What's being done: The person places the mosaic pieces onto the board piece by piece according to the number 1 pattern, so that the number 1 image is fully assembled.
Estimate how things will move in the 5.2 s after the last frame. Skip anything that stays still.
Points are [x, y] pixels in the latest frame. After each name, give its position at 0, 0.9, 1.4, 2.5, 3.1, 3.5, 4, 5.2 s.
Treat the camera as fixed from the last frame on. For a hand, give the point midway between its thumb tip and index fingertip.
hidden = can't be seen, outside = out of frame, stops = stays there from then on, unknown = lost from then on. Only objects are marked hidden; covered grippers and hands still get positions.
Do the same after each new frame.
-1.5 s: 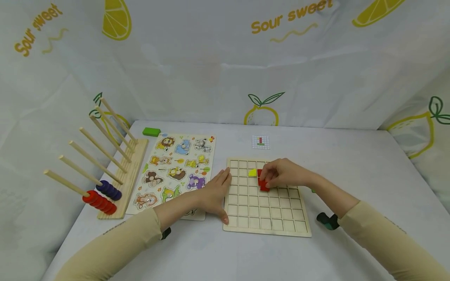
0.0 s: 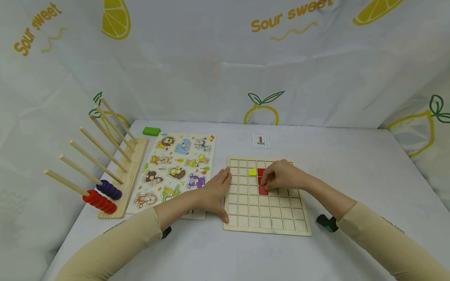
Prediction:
green square mosaic tile: [315, 188] [315, 188] [315, 188] [315, 188] [315, 188] [316, 187] [316, 180] [273, 183]
right hand: [270, 189] [270, 189] [280, 179] [314, 172] [322, 186] [323, 190] [324, 182] [279, 184]

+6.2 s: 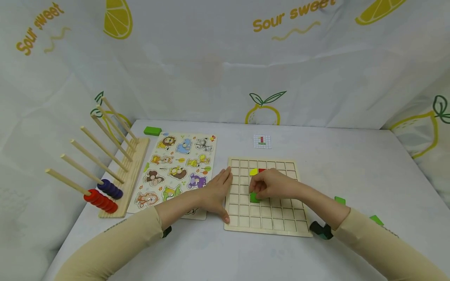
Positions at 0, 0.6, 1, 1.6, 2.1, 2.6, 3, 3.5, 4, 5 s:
right hand: [260, 197] [261, 199] [261, 199] [261, 193] [278, 184] [306, 185] [332, 189] [348, 194] [351, 200] [346, 203]

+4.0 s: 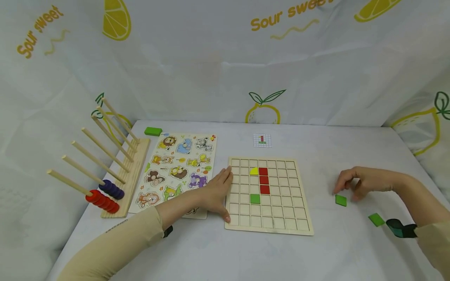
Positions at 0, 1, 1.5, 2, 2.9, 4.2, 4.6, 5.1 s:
green square mosaic tile: [341, 201] [342, 200] [336, 192] [335, 190] [294, 175] [265, 198] stops
right hand: [352, 199] [347, 201] [343, 193] [342, 193] [300, 174] [272, 196] stops

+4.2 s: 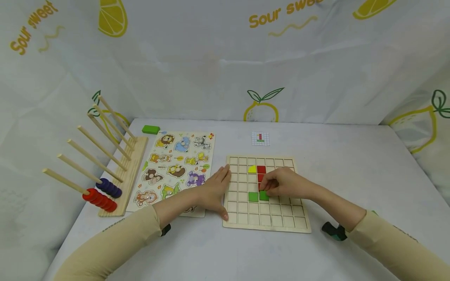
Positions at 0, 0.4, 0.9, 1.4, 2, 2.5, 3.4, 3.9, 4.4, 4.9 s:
right hand: [270, 194] [270, 196] [270, 196] [270, 196] [273, 192] [302, 173] [364, 187] [381, 205] [381, 210] [384, 215]

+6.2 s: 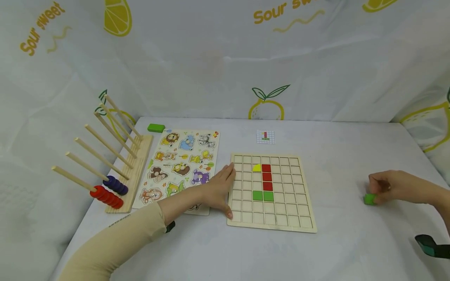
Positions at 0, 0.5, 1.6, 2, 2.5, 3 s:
green square mosaic tile: [370, 199] [350, 187] [282, 191] [280, 195] stops
right hand: [380, 199] [355, 187] [288, 191] [286, 194] stops

